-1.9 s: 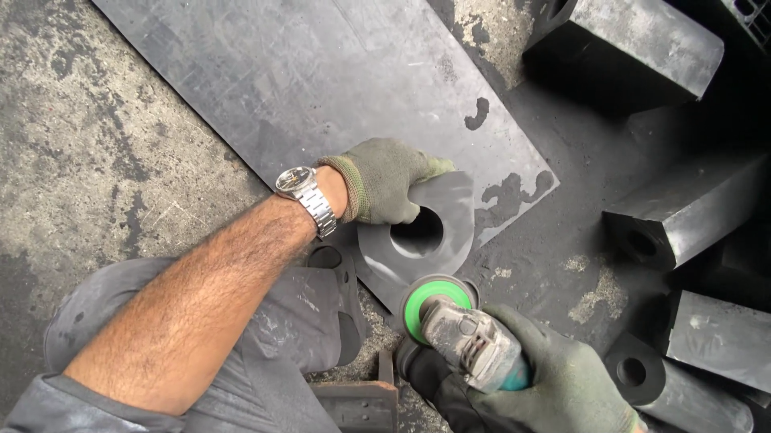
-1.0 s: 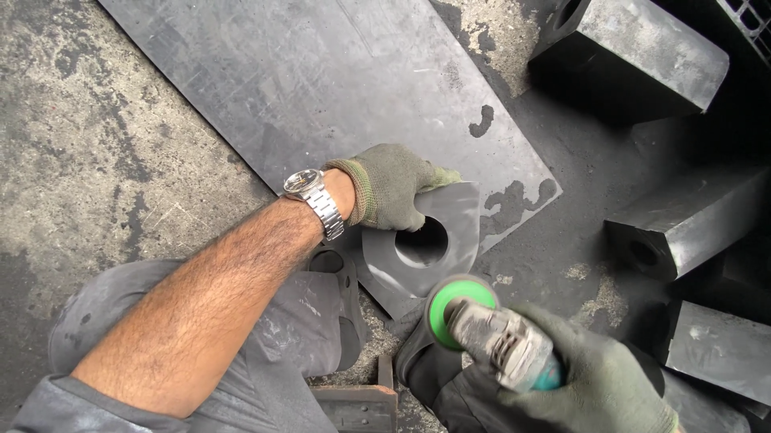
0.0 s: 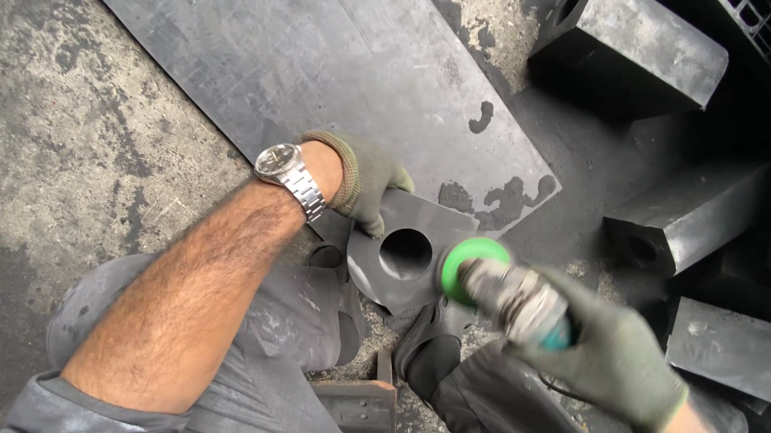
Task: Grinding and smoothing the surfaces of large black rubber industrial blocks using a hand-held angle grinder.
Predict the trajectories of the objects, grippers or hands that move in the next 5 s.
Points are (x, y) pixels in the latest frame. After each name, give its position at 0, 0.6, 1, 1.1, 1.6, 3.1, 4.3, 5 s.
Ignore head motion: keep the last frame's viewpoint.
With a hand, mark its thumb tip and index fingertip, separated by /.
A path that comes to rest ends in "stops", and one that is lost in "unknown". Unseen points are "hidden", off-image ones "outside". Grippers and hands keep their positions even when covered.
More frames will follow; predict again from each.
teal angle grinder with green disc: (524, 306) (533, 281) (522, 296) (531, 294) (528, 307) (602, 309) (505, 346) (583, 295)
black D-shaped rubber block with bore: (407, 255) (407, 251) (408, 255) (409, 255) (407, 254) (426, 231) (437, 220) (441, 220)
left hand: (371, 241)/(403, 202) (372, 238)/(380, 195) (374, 240)/(379, 198) (375, 238)/(381, 198) (371, 236)/(379, 197) (430, 210)/(404, 178) (446, 207)/(407, 126) (440, 218)/(399, 140)
right hand: (508, 364)/(520, 272) (508, 335)/(533, 260) (497, 357)/(517, 273) (506, 345)/(534, 261) (517, 353)/(535, 274) (578, 328)/(603, 288) (501, 382)/(523, 299) (547, 341)/(576, 277)

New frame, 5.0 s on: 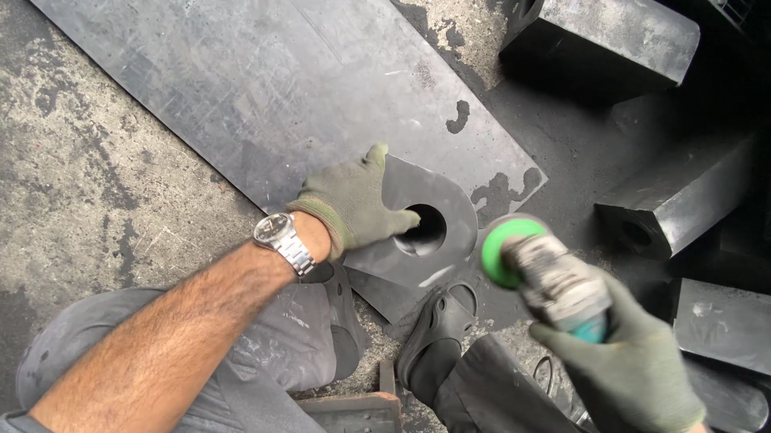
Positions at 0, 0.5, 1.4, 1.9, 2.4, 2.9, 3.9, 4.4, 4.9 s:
teal angle grinder with green disc: (566, 295) (522, 334) (491, 325) (501, 322) (506, 327) (508, 320) (551, 318) (544, 331) (546, 328)
left hand: (414, 228)/(368, 152) (408, 226)/(400, 166) (418, 213)/(414, 163) (421, 205)/(416, 166) (420, 205)/(415, 165) (421, 204)/(416, 164) (424, 193)/(424, 173) (419, 191)/(425, 168) (415, 192)/(419, 167)
right hand: (532, 344)/(560, 276) (503, 373)/(528, 293) (483, 370)/(502, 282) (485, 367)/(505, 276) (493, 370)/(513, 280) (494, 368)/(519, 279) (527, 361)/(556, 285) (526, 377)/(549, 294) (528, 372)/(556, 290)

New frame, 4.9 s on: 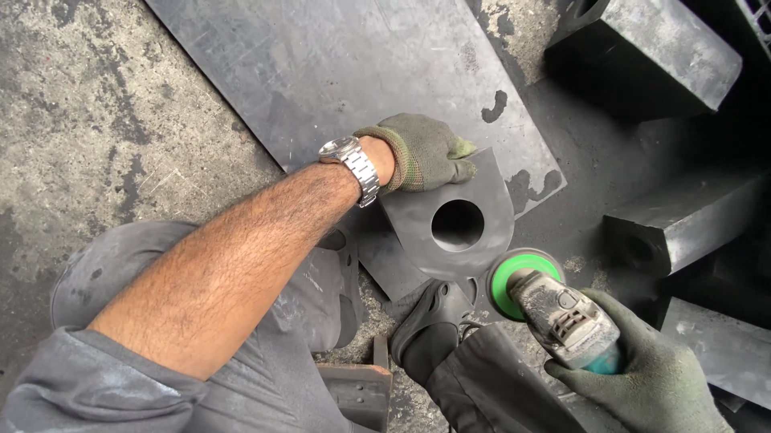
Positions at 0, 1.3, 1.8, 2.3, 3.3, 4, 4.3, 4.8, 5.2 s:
teal angle grinder with green disc: (573, 330) (522, 319) (497, 307) (620, 318) (542, 312) (554, 318) (544, 321) (535, 324) (527, 321)
black D-shaped rubber block with bore: (452, 221) (446, 220) (448, 218) (501, 212) (443, 129) (500, 182) (448, 188) (413, 200) (467, 195)
left hand: (469, 175)/(470, 151) (467, 174)/(467, 152) (468, 176)/(466, 154) (495, 282)/(467, 245) (350, 55)/(330, 81) (435, 151)/(404, 154) (365, 147)/(343, 170) (357, 127)/(313, 148) (417, 137)/(400, 124)
right hand: (552, 370)/(586, 294) (510, 363)/(526, 270) (489, 350)/(504, 267) (626, 324)/(635, 305) (574, 310)/(567, 303) (584, 311)/(586, 299) (581, 314)/(578, 306) (566, 316)/(564, 310) (565, 312)/(559, 308)

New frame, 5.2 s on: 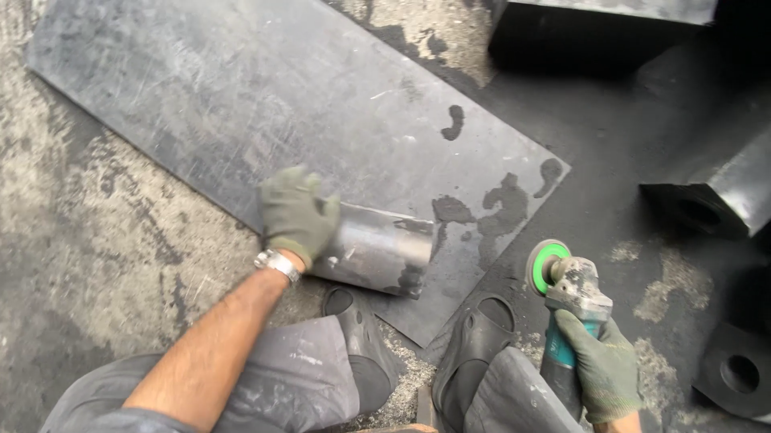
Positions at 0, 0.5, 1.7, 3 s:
teal angle grinder with green disc: (571, 322) (574, 327) (596, 354) (583, 295)
black D-shaped rubber block with bore: (355, 247) (386, 283) stops
left hand: (338, 196)/(321, 190) (567, 427)/(533, 388) (384, 266)/(373, 249) (258, 101)/(258, 98)
right hand: (566, 315)/(570, 309) (617, 318)/(595, 305) (600, 369)/(603, 364) outside

